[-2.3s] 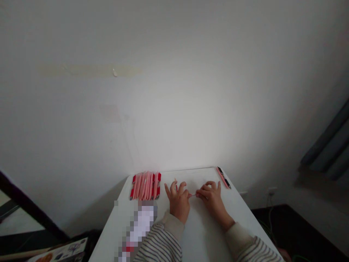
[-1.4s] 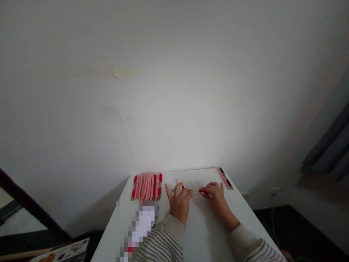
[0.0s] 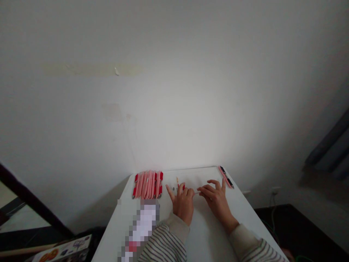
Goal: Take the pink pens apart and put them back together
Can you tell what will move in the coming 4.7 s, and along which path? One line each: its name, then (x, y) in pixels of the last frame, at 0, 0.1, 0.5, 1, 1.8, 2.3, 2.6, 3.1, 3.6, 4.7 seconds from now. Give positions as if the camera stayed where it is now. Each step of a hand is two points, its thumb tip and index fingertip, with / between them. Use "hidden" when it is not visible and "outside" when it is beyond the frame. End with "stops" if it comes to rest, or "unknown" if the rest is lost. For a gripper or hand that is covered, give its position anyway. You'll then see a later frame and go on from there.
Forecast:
thin translucent pen tube: (196, 193) (196, 193) (197, 193) (197, 193) (196, 192) (196, 192) (196, 192) (189, 188) hidden hidden
left hand: (192, 193)/(195, 194) (193, 194)/(195, 190) (193, 193)/(193, 193) (190, 192)/(190, 194) (190, 192)/(190, 192) (193, 193)/(189, 190) (190, 192)/(189, 193) (187, 189)/(186, 190) (188, 185)/(189, 182) (189, 183)/(189, 182)

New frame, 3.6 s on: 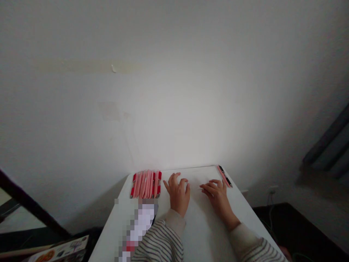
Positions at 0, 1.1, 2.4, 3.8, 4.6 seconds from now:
left hand: (186, 185)/(188, 182) (188, 182)/(188, 181) (188, 184)/(186, 184) (188, 184)/(186, 183) (193, 195)/(194, 192)

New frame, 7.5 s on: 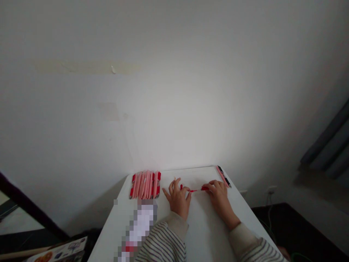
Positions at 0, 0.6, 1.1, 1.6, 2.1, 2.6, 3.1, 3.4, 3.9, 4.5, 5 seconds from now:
small white pen click piece: (197, 191) (198, 189) (194, 184) (192, 183) (192, 182) (193, 183) (196, 186) (197, 187) (201, 186) stops
left hand: (189, 194)/(190, 191) (189, 193)/(190, 191) (186, 190)/(187, 189) (185, 188)/(186, 187) (184, 189)/(186, 187) (185, 188)/(187, 187) (189, 190)/(191, 190) stops
right hand: (208, 189)/(203, 187) (208, 187)/(204, 184) (210, 187)/(206, 184) (206, 188)/(201, 182) (201, 190)/(198, 185) (202, 189)/(199, 185) (199, 188)/(196, 183) (198, 189)/(196, 186) (203, 186)/(201, 184) stops

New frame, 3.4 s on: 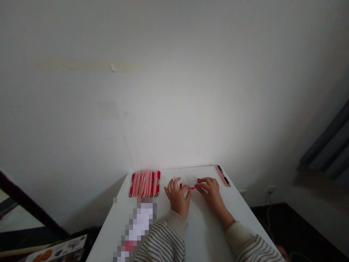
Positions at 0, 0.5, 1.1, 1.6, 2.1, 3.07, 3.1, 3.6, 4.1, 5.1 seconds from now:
left hand: (189, 190)/(191, 189) (187, 190)/(188, 189) (187, 190)/(187, 190) (187, 191)/(187, 190) (187, 190)/(188, 191) (188, 190)/(188, 191) (188, 190)/(188, 191) (189, 191)/(189, 190) (170, 189)/(173, 181) (174, 204)/(173, 196)
right hand: (197, 188)/(195, 185) (202, 185)/(200, 183) (202, 185)/(200, 185) (202, 186)/(198, 185) (199, 187)/(194, 187) (197, 188)/(192, 190) (197, 188)/(192, 190) (198, 187)/(191, 186) (209, 189)/(201, 180) (206, 190)/(201, 183)

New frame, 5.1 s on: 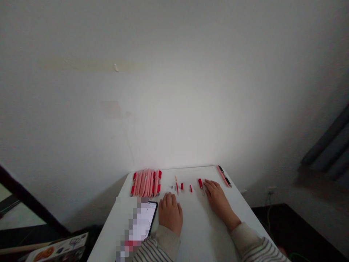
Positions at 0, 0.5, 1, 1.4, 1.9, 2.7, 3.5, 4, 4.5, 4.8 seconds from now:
small white pen click piece: hidden hidden hidden (196, 182) (200, 184) (201, 184) (199, 186) (199, 188) stops
left hand: (176, 204)/(174, 195) (175, 204)/(174, 195) (176, 203)/(175, 195) (175, 204)/(175, 195) (186, 197)/(187, 193) (190, 190)/(190, 190) (193, 191)/(194, 190) stops
right hand: (207, 189)/(203, 183) (201, 188)/(195, 183) (196, 189)/(192, 187) (200, 186)/(196, 182) (201, 185)/(200, 184) (204, 185)/(201, 183) (201, 187)/(198, 185) (200, 188)/(197, 187) stops

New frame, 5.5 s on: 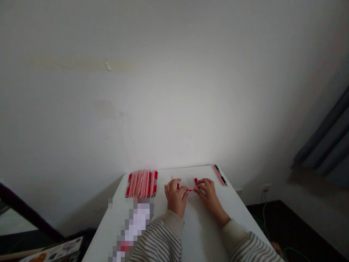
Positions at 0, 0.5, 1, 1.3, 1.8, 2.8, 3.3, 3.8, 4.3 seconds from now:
clear pen barrel with red end: (196, 182) (196, 182) (196, 182) (196, 182) (196, 182) (201, 186) (198, 188) stops

